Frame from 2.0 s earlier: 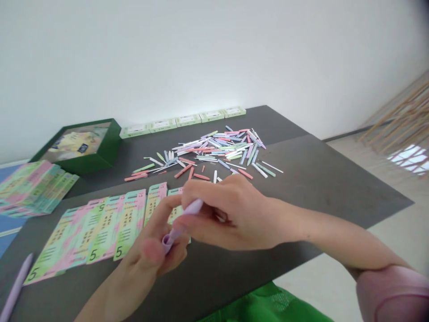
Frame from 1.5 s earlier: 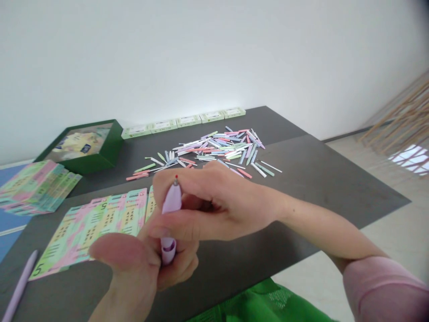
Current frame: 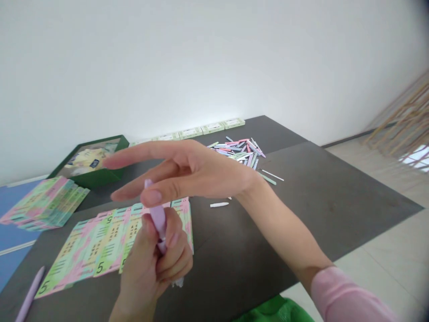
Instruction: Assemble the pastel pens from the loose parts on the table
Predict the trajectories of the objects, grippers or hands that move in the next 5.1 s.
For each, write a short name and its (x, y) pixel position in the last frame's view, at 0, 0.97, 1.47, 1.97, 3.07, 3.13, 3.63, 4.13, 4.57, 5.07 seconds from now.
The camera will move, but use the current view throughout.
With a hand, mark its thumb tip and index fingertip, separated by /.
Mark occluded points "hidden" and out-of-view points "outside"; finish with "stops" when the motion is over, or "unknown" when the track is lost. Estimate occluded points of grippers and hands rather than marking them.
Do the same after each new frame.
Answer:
lilac pen barrel: (164, 252) (163, 261) (104, 316) hidden (95, 299) (93, 294) (68, 316) outside (107, 279) hidden
lilac pen tip section: (156, 211) (148, 236) (24, 276) hidden (86, 237) (84, 229) (45, 248) (64, 240) (76, 235) (114, 222)
left hand: (140, 212)/(168, 247) (128, 242)/(166, 271) (77, 271)/(120, 236) unknown
right hand: (137, 206)/(97, 183) (111, 241)/(122, 239) unknown

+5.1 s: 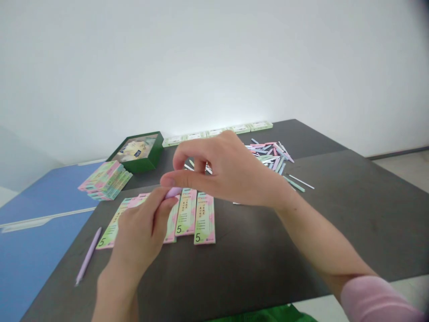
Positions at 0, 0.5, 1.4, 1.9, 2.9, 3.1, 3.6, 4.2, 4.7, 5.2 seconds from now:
lilac pen barrel: hidden hidden (180, 241) hidden hidden hidden (178, 214) (187, 221) (200, 238) (191, 229)
lilac pen tip section: (172, 192) (198, 214) (194, 232) (207, 235) (207, 225) (205, 225) (168, 176) (162, 188) (171, 203) (158, 198)
left hand: (173, 195)/(178, 196) (194, 224)/(198, 199) (180, 219)/(199, 223) (220, 242)/(215, 195) (216, 234)/(212, 215) (215, 224)/(213, 211) (172, 182)/(181, 203) (160, 189)/(165, 193) (166, 203)/(177, 213) (167, 204)/(190, 225)
right hand: (158, 176)/(180, 178) (206, 218)/(211, 210) (218, 215)/(208, 211) (217, 242)/(223, 252) (208, 227)/(220, 239) (207, 214)/(222, 232) (219, 190)/(217, 183) (188, 253)/(195, 236) (209, 256)/(210, 259) (206, 257)/(210, 260)

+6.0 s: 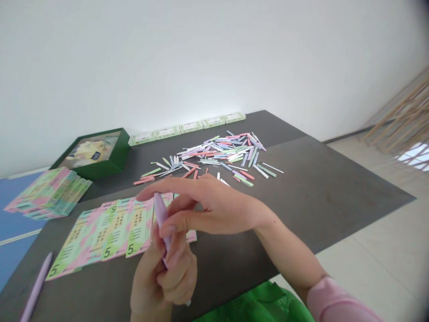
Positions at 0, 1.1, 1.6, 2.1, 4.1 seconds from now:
lilac pen barrel: (171, 266) (171, 241) (166, 243) (190, 243) (177, 246)
lilac pen tip section: (162, 216) (183, 224) (183, 230) (206, 235) (189, 238)
left hand: (158, 235)/(162, 281) (197, 253)/(175, 189) (171, 245)/(159, 184) (200, 260)/(203, 198) (201, 245)/(188, 183)
right hand: (161, 222)/(136, 200) (206, 212)/(191, 219) (209, 221)/(202, 224) (210, 226)/(206, 231) (210, 225)/(217, 241)

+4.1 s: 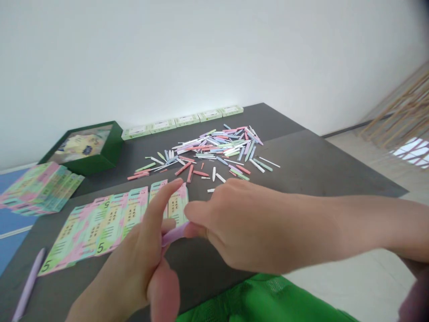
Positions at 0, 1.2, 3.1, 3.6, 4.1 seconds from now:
lilac pen barrel: (163, 241) (154, 248) hidden (162, 264) hidden
lilac pen tip section: (177, 233) (176, 246) (160, 224) (173, 231) hidden
left hand: (190, 240)/(176, 176) (178, 272)/(174, 195) unknown
right hand: (199, 220)/(207, 235) (185, 247)/(215, 260) (175, 219)/(174, 220) (183, 208)/(185, 220) (163, 210)/(179, 214)

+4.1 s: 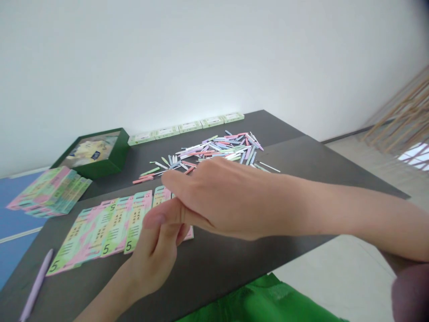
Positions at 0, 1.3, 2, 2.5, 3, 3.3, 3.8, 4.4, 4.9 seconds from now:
lilac pen barrel: hidden hidden hidden hidden (159, 241) (164, 249) (156, 247) (165, 251) (160, 256)
lilac pen tip section: hidden (168, 218) (174, 208) (181, 227) (174, 234) (171, 229) (112, 212) (115, 223) (119, 225)
left hand: (179, 208)/(170, 238) (131, 208)/(171, 226) (177, 205)/(176, 204) (179, 226)/(191, 227) (135, 225)/(172, 194) (157, 223)/(177, 241) (108, 209)/(119, 225) (111, 222)/(123, 235) (112, 237)/(131, 237)
right hand: (172, 210)/(184, 215) (163, 202)/(164, 209) (161, 200)/(195, 217) (187, 226)/(190, 220) (189, 232)/(189, 233) (177, 219)/(167, 222) (167, 260)/(174, 242) (176, 276)/(182, 272) (170, 267)/(180, 285)

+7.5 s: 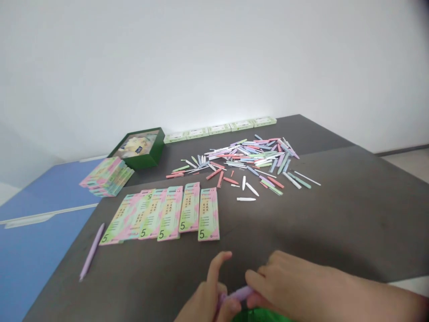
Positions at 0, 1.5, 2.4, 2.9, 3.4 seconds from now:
lilac pen barrel: (221, 301) (98, 321) (140, 249) (143, 260) (152, 245)
lilac pen tip section: (241, 294) (142, 304) (175, 234) (168, 255) (165, 239)
left hand: (233, 301)/(231, 259) outside/(150, 267) (157, 244)/(157, 247) (166, 254)/(158, 245) (182, 260)/(176, 227)

